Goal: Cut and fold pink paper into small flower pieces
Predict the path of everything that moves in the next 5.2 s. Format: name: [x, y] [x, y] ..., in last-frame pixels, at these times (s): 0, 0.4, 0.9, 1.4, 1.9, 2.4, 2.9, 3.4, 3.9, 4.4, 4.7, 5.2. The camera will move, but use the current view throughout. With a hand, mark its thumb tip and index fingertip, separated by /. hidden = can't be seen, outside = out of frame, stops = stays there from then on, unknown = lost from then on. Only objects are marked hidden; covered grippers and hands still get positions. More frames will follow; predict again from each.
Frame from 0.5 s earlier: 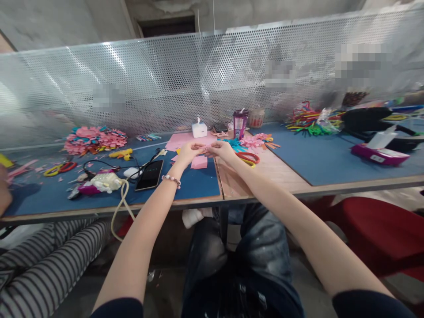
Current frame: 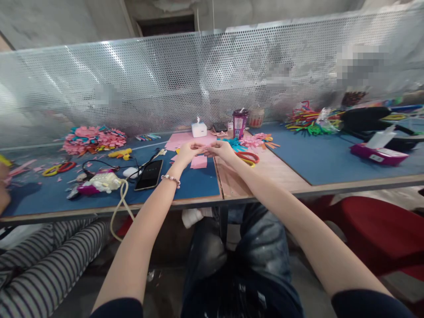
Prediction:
right hand: [205, 148]/[209, 148] [204, 151]/[208, 150] [204, 153]/[207, 156] [206, 153]/[207, 156] [206, 152]/[209, 156] [204, 155]/[205, 157] [204, 154]/[205, 157] [203, 154]/[204, 158] [205, 150]/[208, 155] [205, 150]/[210, 155] [204, 148]/[207, 153] [209, 149]/[211, 152]

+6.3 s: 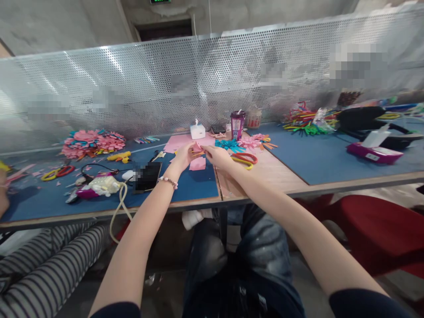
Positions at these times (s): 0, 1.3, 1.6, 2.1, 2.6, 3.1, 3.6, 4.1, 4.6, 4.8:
left hand: [197, 143]/[199, 145] [203, 151]/[201, 146] stops
right hand: [207, 153]/[200, 147] [207, 148]/[206, 149] [207, 148]/[206, 149] [209, 148]/[207, 150] [209, 145]/[209, 150] [203, 147]/[207, 155] [204, 152]/[207, 156] stops

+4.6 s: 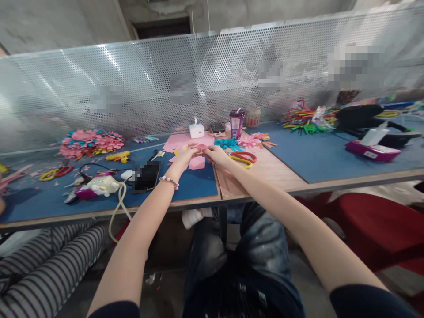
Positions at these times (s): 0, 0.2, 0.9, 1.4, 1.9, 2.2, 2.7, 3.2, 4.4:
right hand: [204, 150]/[205, 155] [206, 150]/[207, 154] [205, 148]/[203, 150] [202, 146]/[203, 150] [203, 149]/[209, 153] [204, 150]/[209, 150] [205, 150]/[206, 149] [204, 147]/[204, 149] [204, 149]/[204, 146]

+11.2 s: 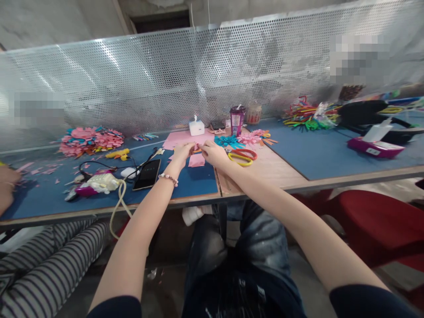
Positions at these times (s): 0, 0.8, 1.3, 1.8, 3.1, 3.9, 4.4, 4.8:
left hand: [197, 143]/[197, 146] [200, 143]/[200, 144] [201, 144]/[201, 146] [201, 143]/[201, 144] [201, 146]/[201, 147] [203, 148]/[205, 149] stops
right hand: [203, 150]/[197, 146] [201, 141]/[202, 147] [203, 143]/[204, 148] [203, 141]/[205, 147] [204, 149]/[204, 142] stops

